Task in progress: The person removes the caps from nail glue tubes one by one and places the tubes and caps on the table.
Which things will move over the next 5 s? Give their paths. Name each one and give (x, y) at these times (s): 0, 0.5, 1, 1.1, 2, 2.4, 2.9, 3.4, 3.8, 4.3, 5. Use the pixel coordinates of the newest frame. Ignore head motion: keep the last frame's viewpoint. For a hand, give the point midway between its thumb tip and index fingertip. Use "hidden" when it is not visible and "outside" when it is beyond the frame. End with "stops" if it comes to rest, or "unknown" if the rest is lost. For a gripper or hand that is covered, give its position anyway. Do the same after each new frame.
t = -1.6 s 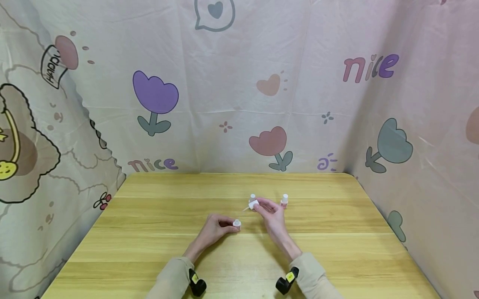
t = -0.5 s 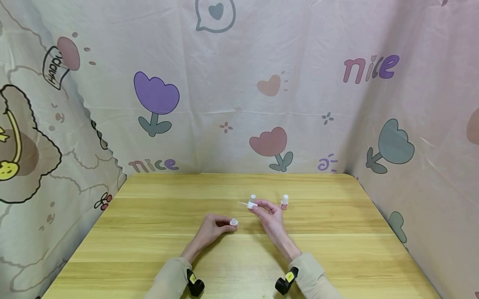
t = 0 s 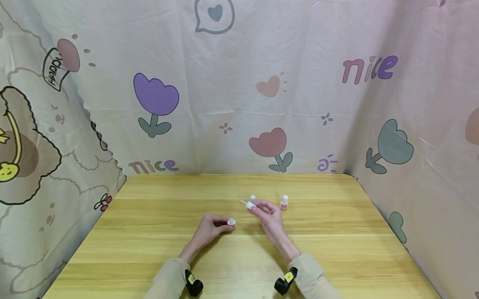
small pink nail glue bottle: (231, 223) (229, 223) (227, 222) (227, 222) (218, 216) (215, 211) (212, 207) (211, 205) stops
white cap with brush: (250, 206) (250, 207) (250, 207) (250, 207) (238, 208) (231, 206) (226, 205) (222, 204) stops
left hand: (229, 229) (226, 228) (224, 227) (224, 227) (215, 221) (211, 215) (209, 211) (208, 209) stops
right hand: (248, 208) (246, 207) (244, 207) (243, 207) (232, 211) (225, 209) (219, 209) (216, 208) stops

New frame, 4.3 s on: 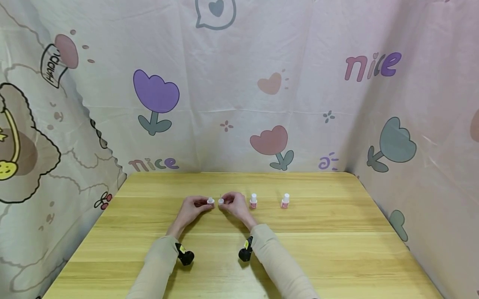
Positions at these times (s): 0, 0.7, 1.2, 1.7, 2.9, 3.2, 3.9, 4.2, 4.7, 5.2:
left hand: (207, 206) (206, 205) (205, 205) (202, 203) (204, 202) (210, 208) (228, 211) (235, 209) (243, 205) (248, 204)
right hand: (215, 205) (214, 206) (215, 205) (219, 203) (244, 205) (255, 208) (265, 212) stops

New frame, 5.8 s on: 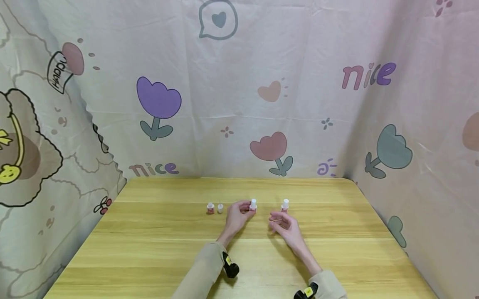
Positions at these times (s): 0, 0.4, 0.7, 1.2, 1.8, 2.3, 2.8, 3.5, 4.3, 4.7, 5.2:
pink nail glue bottle with white cap: (253, 206) (254, 206) (253, 207) (250, 212) (247, 220) (247, 224) stops
left hand: (250, 210) (251, 210) (250, 210) (248, 216) (244, 226) (244, 230) stops
right hand: (266, 221) (266, 222) (266, 222) (264, 223) (261, 224) (257, 225) (251, 224) (245, 225) stops

